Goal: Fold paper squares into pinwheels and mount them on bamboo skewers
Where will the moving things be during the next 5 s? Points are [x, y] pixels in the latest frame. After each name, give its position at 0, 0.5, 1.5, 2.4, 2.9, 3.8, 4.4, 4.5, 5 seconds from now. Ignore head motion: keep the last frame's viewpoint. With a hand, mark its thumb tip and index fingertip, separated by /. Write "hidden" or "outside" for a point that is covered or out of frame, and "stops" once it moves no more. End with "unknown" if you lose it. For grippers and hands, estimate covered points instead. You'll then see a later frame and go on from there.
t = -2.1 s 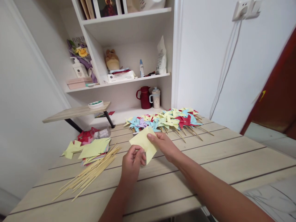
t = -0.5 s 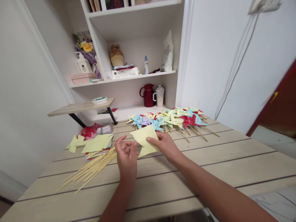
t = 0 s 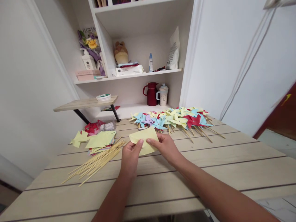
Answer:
yellow paper pinwheel: [145, 140] [146, 140] [141, 142] [141, 142] [145, 143] [147, 144] [148, 149] [149, 149] [150, 142]
left hand: [144, 140]/[144, 139] [146, 141]/[145, 137] [140, 141]/[142, 139] [142, 141]/[143, 139] [146, 144]/[146, 142] [149, 145]/[148, 142] [145, 150]/[145, 158] [146, 151]/[145, 158] [148, 143]/[147, 149]
right hand: [147, 140]/[148, 143] [148, 140]/[147, 141] [149, 149]/[146, 149] [147, 149]/[147, 150] [148, 148]/[150, 150] [151, 149]/[154, 151] [149, 146]/[148, 142] [148, 147]/[148, 144] [152, 142]/[151, 140]

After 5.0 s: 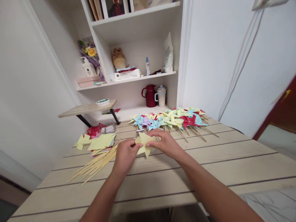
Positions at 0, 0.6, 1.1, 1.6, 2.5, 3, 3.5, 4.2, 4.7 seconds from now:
yellow paper pinwheel: [145, 144] [147, 143] [148, 136] [144, 142] [135, 149] [133, 152] [134, 152] stops
left hand: [143, 144]/[142, 150] [144, 140]/[143, 146] [138, 145]/[135, 141] [143, 143]/[143, 139] [134, 147]/[134, 147] [131, 150]/[133, 149] [135, 150]/[137, 149] stops
right hand: [146, 144]/[146, 142] [147, 143]/[146, 143] [148, 136]/[147, 134] [143, 143]/[142, 141] [145, 148]/[143, 133] [142, 152]/[139, 148] [139, 160]/[137, 157] [138, 155]/[140, 156] [141, 153]/[143, 155]

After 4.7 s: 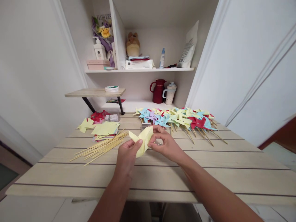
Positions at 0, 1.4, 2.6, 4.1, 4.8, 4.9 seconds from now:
yellow paper pinwheel: [142, 141] [150, 148] [152, 137] [142, 144] stops
left hand: [145, 140]/[144, 139] [146, 145]/[145, 153] [152, 136]/[150, 134] [142, 142]/[142, 143] [145, 143]/[144, 145] [146, 143]/[145, 145]
right hand: [148, 145]/[150, 147] [148, 148]/[148, 145] [154, 135]/[157, 137] [149, 152]/[147, 150] [147, 148]/[150, 148] [147, 148]/[151, 148]

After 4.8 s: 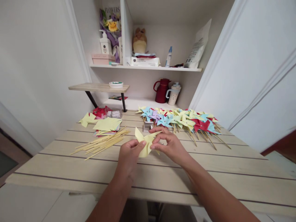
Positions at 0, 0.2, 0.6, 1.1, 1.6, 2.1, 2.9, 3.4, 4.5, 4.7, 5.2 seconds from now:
yellow paper pinwheel: [146, 143] [147, 143] [148, 143] [147, 142] [149, 142] [146, 138] [149, 139] [152, 146] [150, 145] stops
right hand: [150, 147]/[154, 147] [150, 146]/[155, 147] [150, 145]/[156, 146] [152, 143]/[159, 139] [153, 143]/[155, 129] [157, 131]/[155, 123] [152, 139]/[153, 139] [154, 148]/[154, 148] [153, 150]/[153, 145] [152, 149]/[153, 145] [152, 146]/[153, 146]

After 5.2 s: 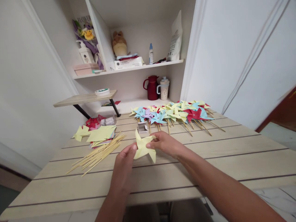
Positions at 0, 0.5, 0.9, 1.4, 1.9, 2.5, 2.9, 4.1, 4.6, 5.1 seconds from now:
yellow paper pinwheel: [144, 147] [144, 148] [143, 148] [143, 149] [142, 150] [146, 148] [146, 148] [145, 134] [137, 130] [139, 132]
left hand: [138, 145]/[140, 142] [143, 150]/[141, 148] [145, 149]/[143, 148] [146, 150]/[143, 146] [142, 149]/[141, 150] [142, 151]/[140, 149] [146, 151]/[145, 153] [145, 135]/[143, 135] [140, 132]/[137, 132] [140, 134]/[138, 134]
right hand: [146, 148]/[147, 147] [146, 149]/[149, 149] [145, 150]/[148, 150] [145, 149]/[148, 150] [144, 153]/[145, 151] [149, 149]/[147, 148] [149, 150]/[151, 148] [160, 123]/[161, 126] [161, 138]/[159, 138] [159, 141]/[157, 141]

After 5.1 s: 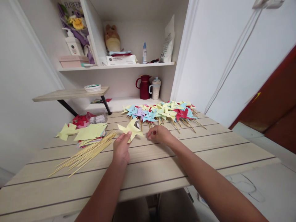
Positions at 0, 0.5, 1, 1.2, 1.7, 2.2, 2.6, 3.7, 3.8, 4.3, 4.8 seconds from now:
right hand: [149, 139]/[148, 138] [151, 142]/[149, 144] [151, 145]/[150, 144] [151, 143]/[150, 143] [152, 142]/[150, 142] [152, 144]/[149, 145] [152, 147]/[149, 146] [150, 146]/[149, 146] stops

